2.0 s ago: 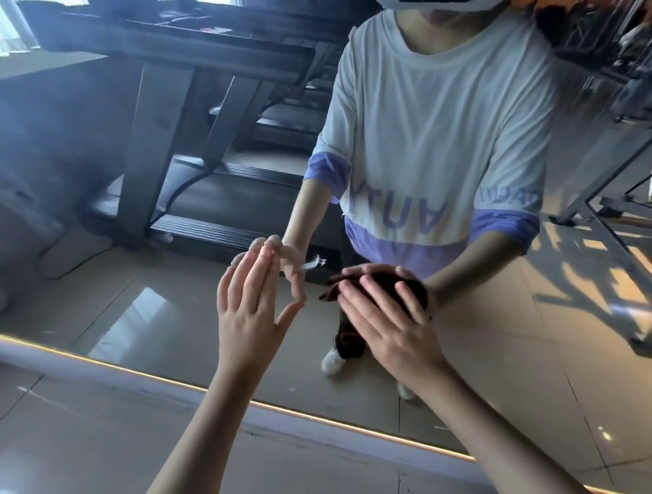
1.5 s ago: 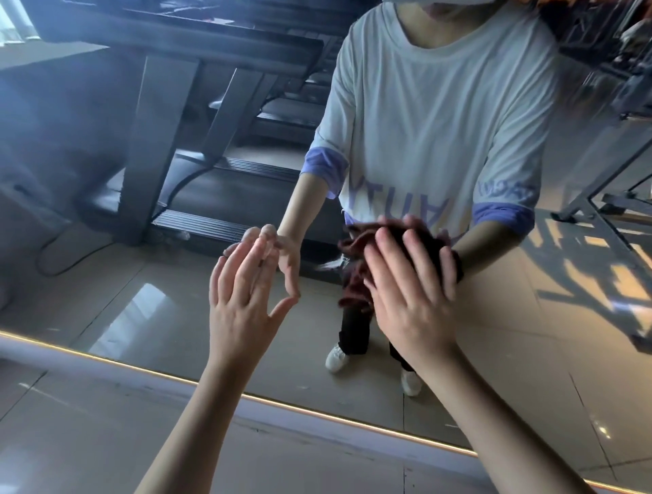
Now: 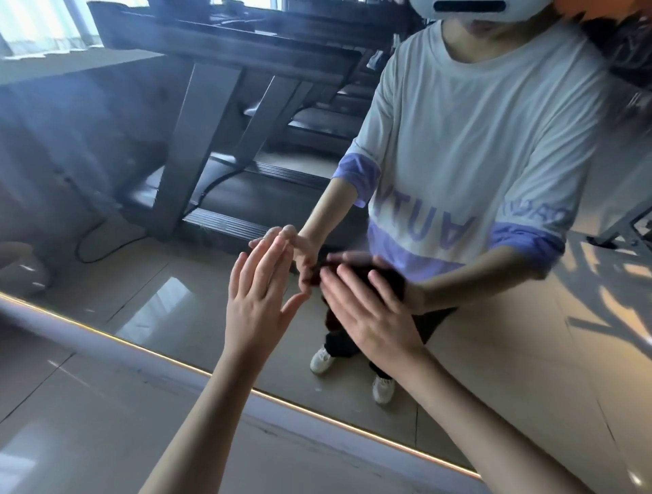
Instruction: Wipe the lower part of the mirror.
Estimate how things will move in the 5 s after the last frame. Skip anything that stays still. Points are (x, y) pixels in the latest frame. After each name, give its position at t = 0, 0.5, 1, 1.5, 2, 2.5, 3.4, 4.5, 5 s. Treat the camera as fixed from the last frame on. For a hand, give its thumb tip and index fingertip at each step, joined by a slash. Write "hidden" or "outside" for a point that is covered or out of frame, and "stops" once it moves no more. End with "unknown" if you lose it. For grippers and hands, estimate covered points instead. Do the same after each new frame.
dark reddish-brown cloth: (362, 287) (339, 257) (370, 269) (348, 287) (317, 277) (315, 249) (272, 229) (241, 243) (242, 227)
left hand: (305, 284)/(282, 242) (276, 271)/(263, 230) (274, 267)/(262, 229) (274, 269)/(262, 230) (266, 267)/(259, 235) (248, 259)/(210, 210) (224, 256)/(195, 215) (209, 256)/(185, 217) (209, 256)/(180, 214)
right hand: (342, 300)/(326, 275) (323, 266)/(315, 239) (360, 266)/(388, 247) (344, 289)/(373, 273) (304, 288)/(296, 261) (303, 256)/(298, 227) (261, 236)/(267, 205) (232, 253)/(217, 225) (232, 237)/(219, 216)

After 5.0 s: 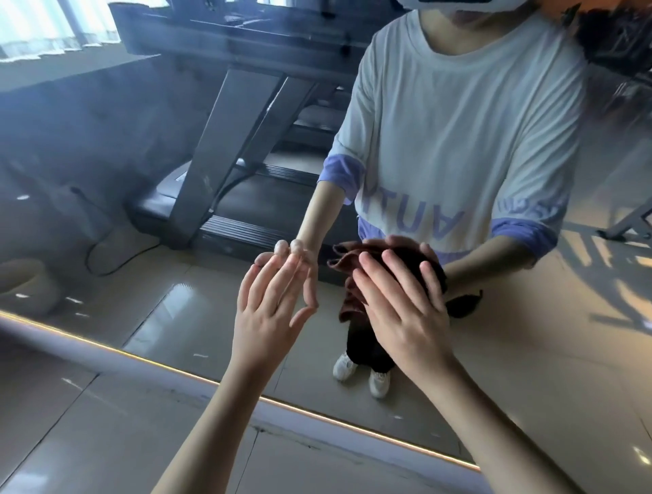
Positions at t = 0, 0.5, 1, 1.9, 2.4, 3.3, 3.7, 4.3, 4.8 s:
dark reddish-brown cloth: (385, 275) (389, 270) (342, 291) (278, 273) (244, 274) (219, 263) (204, 263) (176, 226) (148, 216)
left hand: (316, 297)/(302, 258) (311, 294)/(298, 261) (265, 291)/(264, 268) (218, 265)/(190, 231) (199, 264)/(164, 221) (188, 262)/(162, 222) (154, 256)/(123, 214) (130, 248)/(107, 216) (119, 248)/(90, 214)
right hand: (371, 285)/(358, 263) (370, 278)/(383, 250) (321, 298)/(326, 270) (262, 284)/(250, 260) (228, 283)/(215, 262) (209, 273)/(192, 247) (193, 276)/(177, 250) (177, 234)/(172, 205) (144, 223)/(133, 205)

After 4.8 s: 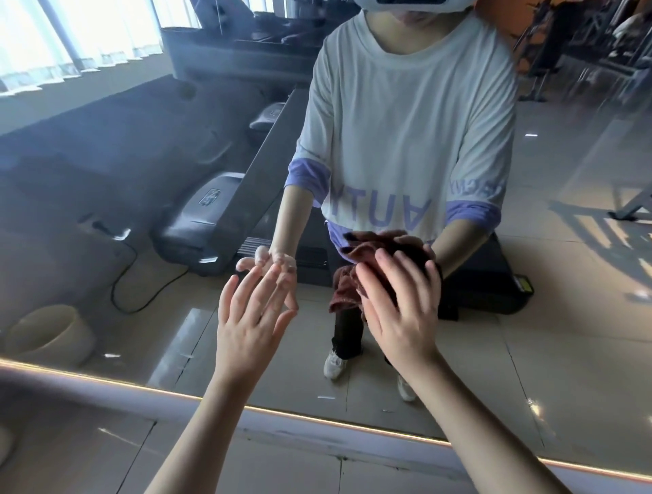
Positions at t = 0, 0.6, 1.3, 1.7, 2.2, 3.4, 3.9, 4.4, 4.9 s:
dark reddish-brown cloth: (377, 270) (313, 310) (288, 271) (259, 271) (217, 272) (164, 263) (126, 240) (105, 204) (88, 213)
left hand: (291, 301)/(283, 270) (258, 296)/(252, 273) (236, 299)/(203, 269) (195, 286)/(138, 259) (170, 278)/(114, 246) (133, 267)/(77, 234) (107, 262)/(51, 225) (112, 268)/(51, 225) (91, 269)/(20, 236)
right hand: (366, 277)/(361, 259) (304, 316)/(290, 301) (278, 282)/(266, 264) (256, 285)/(246, 262) (217, 284)/(200, 259) (169, 272)/(136, 244) (135, 244)/(105, 216) (108, 215)/(100, 184) (89, 223)/(76, 195)

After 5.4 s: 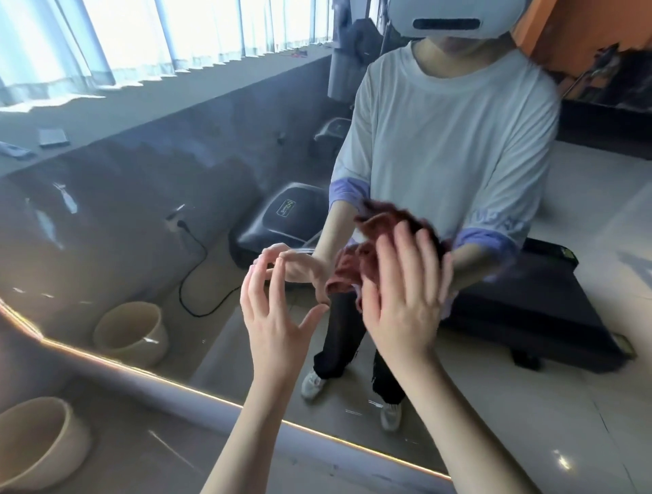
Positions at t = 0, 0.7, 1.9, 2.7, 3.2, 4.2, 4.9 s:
dark reddish-brown cloth: (382, 253) (338, 245) (275, 239) (272, 243) (223, 250) (177, 214) (192, 238)
left hand: (320, 298)/(277, 256) (278, 282)/(231, 231) (282, 281)/(261, 233) (280, 270)/(280, 237) (231, 271)/(214, 238) (185, 213)/(131, 185) (203, 232)/(176, 211)
right hand: (375, 265)/(384, 230) (341, 248)/(329, 216) (283, 252)/(279, 211) (295, 247)/(292, 214) (317, 219)/(306, 183) (317, 218)/(302, 184) (280, 203)/(262, 175)

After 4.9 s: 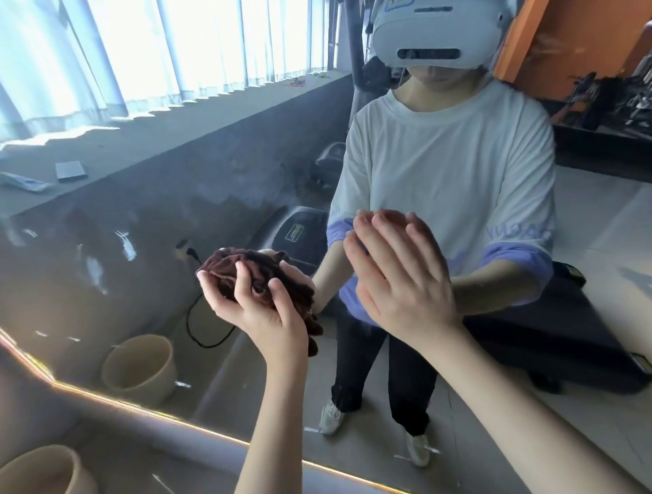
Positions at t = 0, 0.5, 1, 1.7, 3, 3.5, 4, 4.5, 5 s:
dark reddish-brown cloth: (260, 285) (232, 262) (236, 279) (216, 248) (165, 241) (133, 257) (101, 240) (95, 243) (93, 248)
left hand: (271, 278)/(243, 257) (256, 262)/(222, 233) (266, 286)/(248, 261) (250, 259)/(227, 233) (193, 264)/(174, 239) (170, 273)/(143, 248) (135, 252)/(106, 228) (122, 251)/(98, 230) (121, 258)/(89, 234)
right hand: (371, 254)/(353, 226) (346, 246)/(327, 221) (335, 257)/(316, 223) (327, 261)/(314, 227) (256, 256)/(256, 219) (223, 239)/(210, 205) (219, 240)/(209, 207) (220, 243)/(207, 209) (207, 254)/(185, 225)

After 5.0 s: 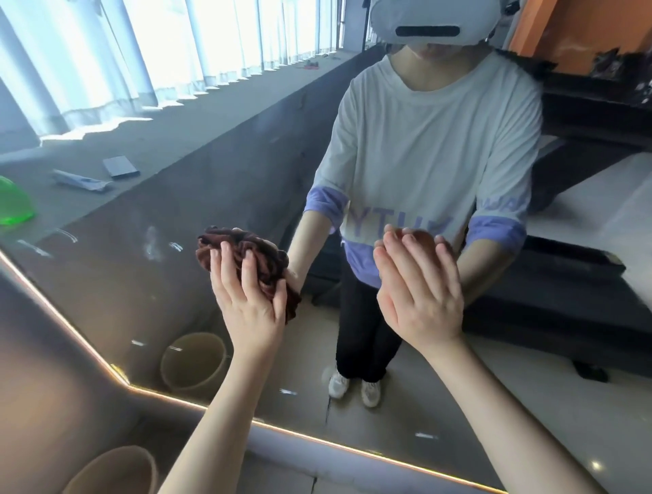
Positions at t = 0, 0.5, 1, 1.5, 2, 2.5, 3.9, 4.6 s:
dark reddish-brown cloth: (248, 263) (224, 270) (220, 268) (199, 282) (164, 272) (171, 260) (166, 258) (131, 212)
left hand: (273, 272)/(244, 248) (250, 279)/(225, 256) (253, 284)/(232, 262) (226, 289)/(200, 269) (187, 276)/(153, 258) (206, 271)/(181, 247) (152, 246)/(149, 255) (113, 200)/(108, 220)
right hand: (394, 270)/(381, 240) (394, 263)/(383, 238) (303, 256)/(287, 235) (264, 260)/(252, 242) stops

